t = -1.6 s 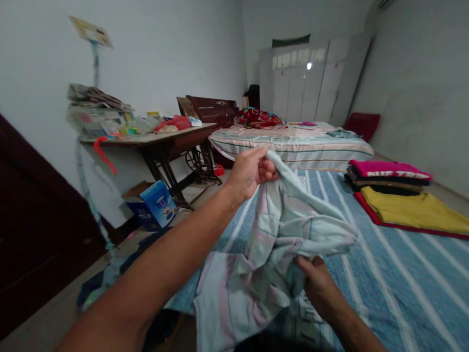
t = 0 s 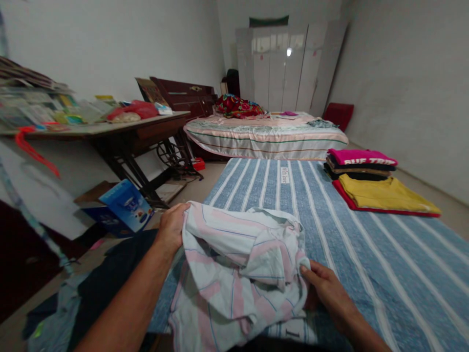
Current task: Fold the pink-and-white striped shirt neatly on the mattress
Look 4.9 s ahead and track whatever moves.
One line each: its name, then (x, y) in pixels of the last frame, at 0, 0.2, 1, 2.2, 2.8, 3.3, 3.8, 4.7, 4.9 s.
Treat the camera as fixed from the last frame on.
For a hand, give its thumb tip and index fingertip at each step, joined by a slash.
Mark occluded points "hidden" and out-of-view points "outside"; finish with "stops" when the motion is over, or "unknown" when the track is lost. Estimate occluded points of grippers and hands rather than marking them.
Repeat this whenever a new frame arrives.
pink-and-white striped shirt: (240, 269) (241, 273) (242, 275) (244, 272) (263, 250) (276, 223) (275, 194) (281, 183) (290, 208)
left hand: (193, 207)/(191, 208) (205, 210)/(203, 216) (229, 247)/(227, 250) (227, 234)/(225, 237) (203, 189)/(203, 190) (198, 128)/(195, 126) (243, 182)/(240, 178) (240, 199)/(238, 205) (249, 235)/(242, 245)
right hand: (298, 266)/(292, 267) (305, 260)/(305, 251) (289, 258)/(288, 267) (304, 247)/(300, 253) (403, 229)/(405, 231) unknown

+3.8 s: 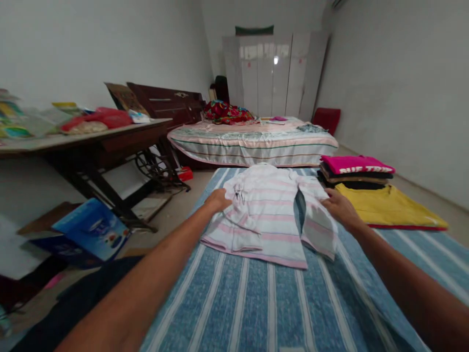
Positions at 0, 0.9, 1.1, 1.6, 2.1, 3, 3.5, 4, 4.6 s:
pink-and-white striped shirt: (267, 213) (273, 203) (286, 236) (282, 250) (284, 252) (281, 251) (278, 246) (281, 251) (285, 256)
left hand: (230, 201)/(226, 195) (224, 227)/(221, 234) (233, 282)/(226, 293) (217, 317)/(213, 328) (215, 320)/(201, 338) (218, 319)/(208, 334) (215, 320)/(204, 339) (225, 335)/(205, 345) (214, 344)/outside
right hand: (319, 206)/(320, 199) (330, 240)/(323, 241) (367, 294)/(353, 296) (375, 331)/(361, 335) outside/(358, 344) outside outside outside/(347, 351) outside

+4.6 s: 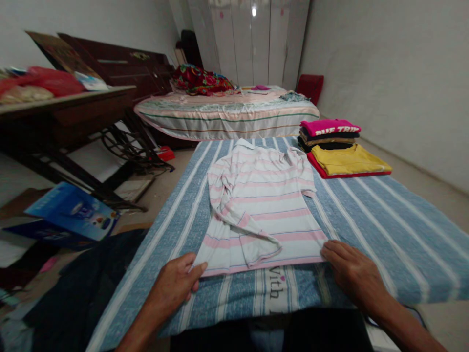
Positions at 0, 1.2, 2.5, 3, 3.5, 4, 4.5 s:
pink-and-white striped shirt: (262, 201) (265, 209) (255, 205) (258, 207) (250, 209) stops
left hand: (209, 263)/(197, 277) (221, 214)/(210, 214) (168, 153)/(167, 150) (210, 204)/(203, 212) (189, 222)/(189, 223) (192, 240)/(191, 242) (184, 250)/(173, 256)
right hand: (338, 258)/(321, 257) (278, 245)/(269, 242) (279, 237)/(276, 230) (279, 236)/(276, 230) (279, 235)/(276, 231) (301, 228)/(298, 224) (320, 238)/(323, 244)

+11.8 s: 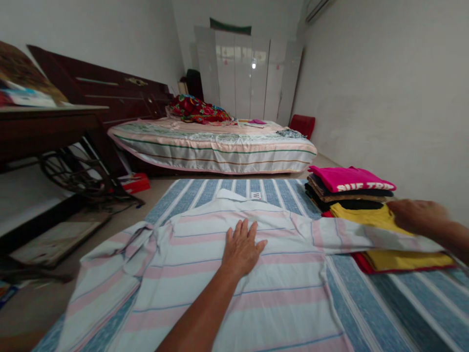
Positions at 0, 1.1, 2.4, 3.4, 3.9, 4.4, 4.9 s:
left hand: (263, 241)/(255, 224) (266, 243)/(256, 221) (269, 247)/(266, 231) stops
right hand: (377, 216)/(371, 216) (261, 193)/(266, 193) (255, 183)/(256, 187) (256, 202)/(259, 205) (258, 198)/(263, 199) (277, 212)/(285, 213) (282, 205)/(288, 204)

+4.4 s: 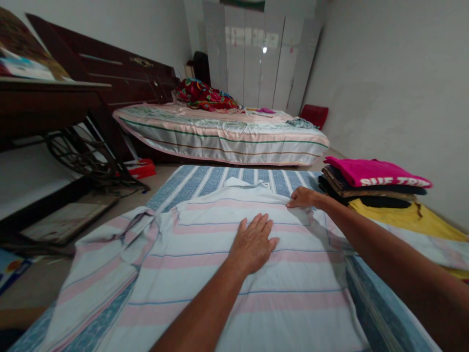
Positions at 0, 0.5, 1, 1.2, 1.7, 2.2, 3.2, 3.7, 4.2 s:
pink-and-white striped shirt: (238, 274) (242, 275) (242, 301) (249, 313) (251, 338) outside outside outside outside
right hand: (286, 204)/(295, 206) (293, 197)/(299, 197) unknown

